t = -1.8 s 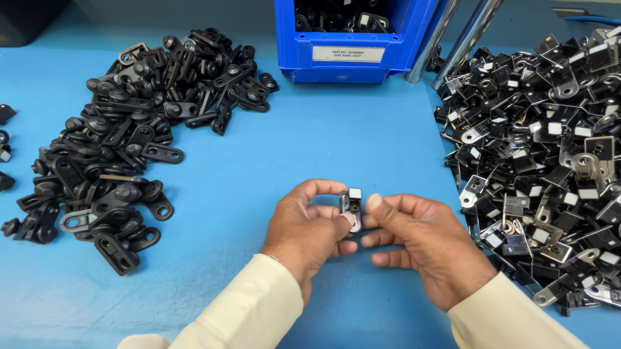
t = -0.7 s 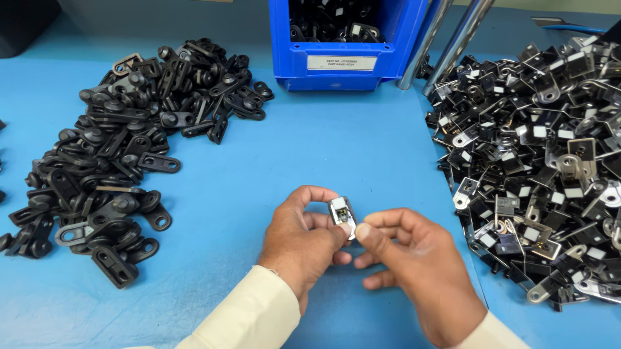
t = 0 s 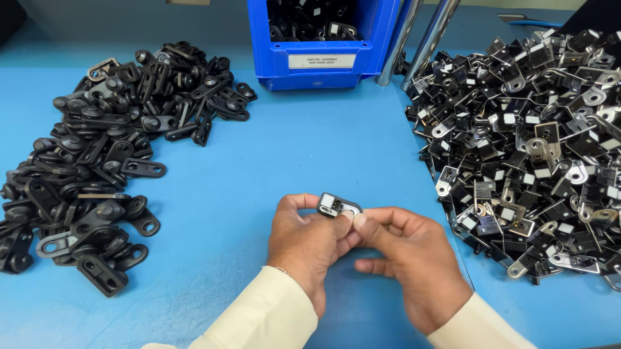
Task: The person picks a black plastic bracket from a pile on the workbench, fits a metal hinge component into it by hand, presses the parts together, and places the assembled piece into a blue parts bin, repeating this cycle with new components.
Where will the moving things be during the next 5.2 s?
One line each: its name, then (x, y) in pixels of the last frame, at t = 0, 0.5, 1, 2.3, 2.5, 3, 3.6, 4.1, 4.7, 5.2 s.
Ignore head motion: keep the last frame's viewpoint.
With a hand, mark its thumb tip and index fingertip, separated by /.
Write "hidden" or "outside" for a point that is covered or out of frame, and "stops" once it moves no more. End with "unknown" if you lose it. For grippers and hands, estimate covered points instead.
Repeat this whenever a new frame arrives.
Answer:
black bracket with metal hinge assembly: (340, 207) (350, 224) (354, 218) (345, 205) (343, 202) (348, 209) (348, 200) (349, 197) hidden hidden
black plastic bracket: (144, 169) (144, 169) (144, 169) (144, 169) (144, 169) (144, 169) (144, 169) (144, 169) (144, 169) (162, 160)
left hand: (350, 208)/(324, 203) (346, 218)/(345, 227) (355, 220)/(346, 217) (349, 203)/(336, 205) (352, 202)/(338, 208) (346, 206)/(348, 210) (350, 199)/(350, 207) (343, 208)/(338, 193) (208, 174)/(214, 167) (161, 171)/(164, 151)
right hand: (364, 219)/(354, 225) (372, 218)/(367, 232) (378, 215)/(368, 221) (355, 208)/(349, 224) (358, 210)/(349, 219) (362, 208)/(357, 220) (380, 206)/(373, 200) (369, 194)/(364, 195) (358, 104)/(355, 101) (364, 214)/(358, 212)

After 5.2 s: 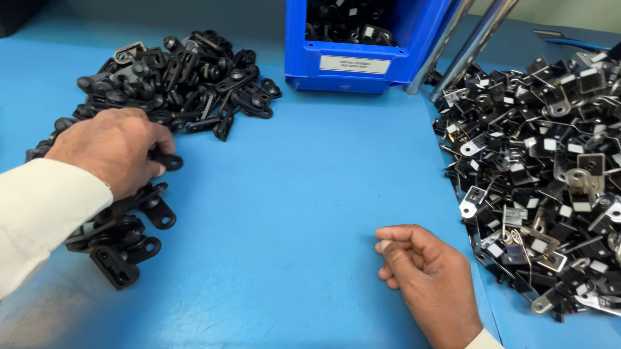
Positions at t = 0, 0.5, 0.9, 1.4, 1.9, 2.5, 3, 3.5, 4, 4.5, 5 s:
black plastic bracket: (165, 160) (236, 163) (326, 258) (324, 261) (350, 256) (368, 248) (373, 248) (382, 252) (391, 256) (396, 271) (387, 255)
metal hinge with white pad: (473, 202) (473, 202) (473, 202) (402, 205) (396, 226) (379, 239) (381, 246) (388, 243) (396, 254) (402, 266) (391, 252)
left hand: (163, 172)/(168, 150) (244, 172)/(236, 157) (323, 242)/(321, 231) (316, 245)/(313, 233) (337, 238)/(331, 247) (350, 236)/(342, 255) (362, 242)/(349, 259) (361, 258)/(356, 249) (390, 258)/(372, 246) (380, 274)/(365, 246) (376, 276)/(364, 247)
right hand: (386, 245)/(378, 241) (456, 186)/(470, 166) (453, 201)/(451, 173) (408, 209)/(402, 191) (402, 236)/(403, 218) (375, 245)/(386, 226) (379, 261)/(386, 233) (378, 248)/(386, 230) (400, 244)/(392, 241) (389, 255)/(392, 249) (384, 249)/(387, 236)

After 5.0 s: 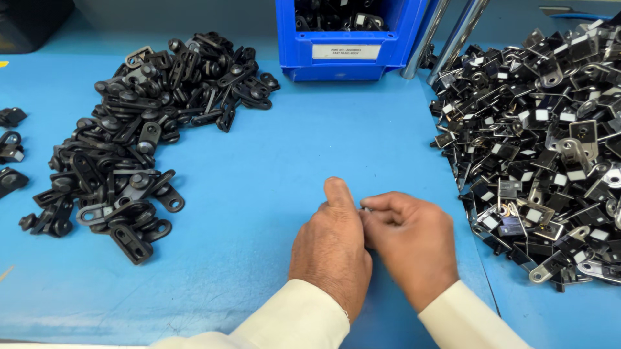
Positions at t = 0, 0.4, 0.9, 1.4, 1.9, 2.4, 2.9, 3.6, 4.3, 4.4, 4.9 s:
black plastic bracket: (351, 208) (346, 199) (350, 204) (309, 193) (289, 197) (271, 182) (262, 201) (307, 183) (381, 179) (386, 181) (353, 169)
metal hinge with white pad: (358, 208) (351, 200) (347, 199) (309, 190) (288, 194) (269, 180) (268, 204) (314, 187) (386, 177) (391, 179) (356, 167)
left hand: (350, 234)/(339, 208) (350, 215)/(345, 184) (350, 210)/(347, 187) (313, 196)/(310, 178) (287, 200)/(279, 181) (268, 179)/(258, 179) (247, 195)/(261, 188) (302, 178)/(298, 173) (393, 193)/(368, 156) (400, 191)/(376, 164) (359, 177)/(348, 165)
right hand: (360, 211)/(365, 201) (363, 193)/(363, 189) (359, 197)/(359, 210) (330, 207)/(326, 201) (310, 209)/(302, 213) (293, 198)/(292, 201) (288, 201)/(286, 210) (331, 188)/(326, 194) (406, 173)/(396, 184) (408, 176)/(398, 185) (372, 163)/(363, 165)

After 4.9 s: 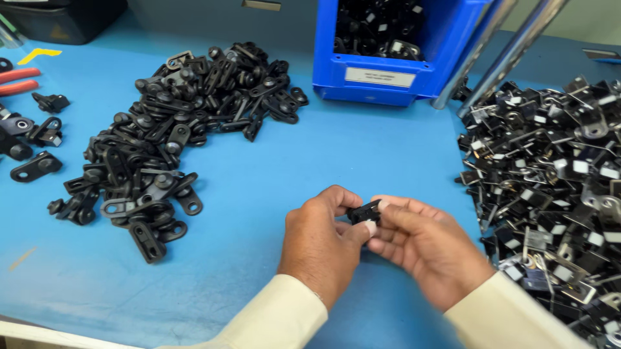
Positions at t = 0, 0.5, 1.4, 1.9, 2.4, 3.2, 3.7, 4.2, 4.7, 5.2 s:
black plastic bracket: (231, 126) (267, 151) (339, 202) (352, 235) (355, 239) (356, 227) (356, 220) (353, 217) (351, 225) (350, 232)
metal hinge with white pad: hidden hidden (427, 160) (349, 191) (334, 205) (330, 207) (339, 201) (335, 202) (340, 197) (337, 213)
left hand: (369, 227)/(359, 210) (214, 114)/(211, 103) (295, 182)/(296, 183) (303, 207)/(302, 204) (305, 206)/(303, 212) (317, 206)/(309, 204) (327, 213)/(324, 201) (316, 204)/(314, 189) (330, 218)/(319, 206) (322, 205)/(314, 185)
right hand: (386, 209)/(376, 209) (354, 137)/(351, 133) (419, 169)/(426, 152) (351, 202)/(359, 184) (333, 217)/(344, 195) (332, 219)/(331, 193) (344, 204)/(348, 200) (345, 201)/(347, 202) (341, 200)/(343, 199) (341, 200)/(342, 204)

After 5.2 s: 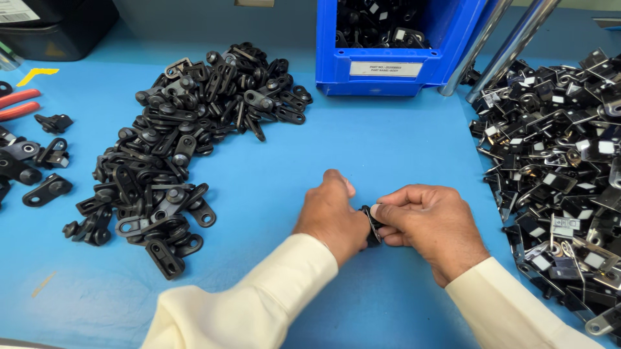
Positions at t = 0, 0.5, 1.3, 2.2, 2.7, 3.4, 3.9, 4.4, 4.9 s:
black plastic bracket: (370, 227) (373, 227) (378, 228) (366, 223) (368, 216) (379, 230) (366, 226) (365, 214) (359, 215)
metal hinge with white pad: (374, 221) (374, 221) (375, 222) (366, 220) (365, 213) (383, 230) (373, 227) (368, 213) (364, 215)
left hand: (359, 214)/(347, 194) (374, 235)/(365, 199) (381, 238)/(377, 209) (370, 229)/(361, 208) (371, 224)/(355, 203) (371, 230)/(374, 233) (369, 225)/(363, 222) (362, 211)/(355, 215) (365, 213)/(348, 212)
right hand: (376, 208)/(376, 211) (382, 204)/(380, 205) (389, 214)/(386, 231) (380, 232)/(373, 238) (382, 232)/(372, 236) (400, 219)/(393, 233) (392, 226)/(382, 234) (391, 221)/(379, 231) (376, 234)/(368, 235)

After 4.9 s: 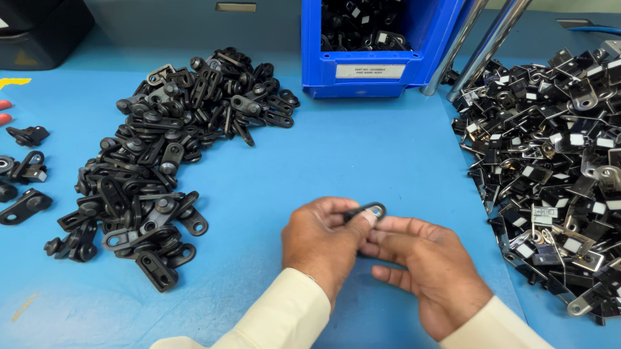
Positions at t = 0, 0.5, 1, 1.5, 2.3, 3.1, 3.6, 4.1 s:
black plastic bracket: (366, 212) (374, 217) (352, 124) hidden hidden hidden hidden hidden
metal hinge with white pad: (372, 212) (380, 215) (354, 120) hidden hidden hidden hidden hidden
metal hinge with white pad: hidden hidden hidden (417, 152) (415, 163) (390, 213) (396, 222) (390, 231)
black plastic bracket: hidden hidden hidden hidden (284, 161) (363, 210) (372, 247) (384, 245)
left hand: (374, 209)/(356, 209) (372, 236)/(358, 196) (326, 232)/(317, 214) (156, 171)/(158, 162) (280, 165)/(271, 146) (371, 218)/(351, 209) (365, 239)/(357, 231) (370, 236)/(364, 241)
right hand: (383, 230)/(375, 232) (398, 212)/(383, 214) (379, 126)/(373, 129) (421, 167)/(419, 144) (418, 169)/(422, 155) (388, 216)/(390, 202) (400, 229)/(400, 208) (388, 239)/(395, 221)

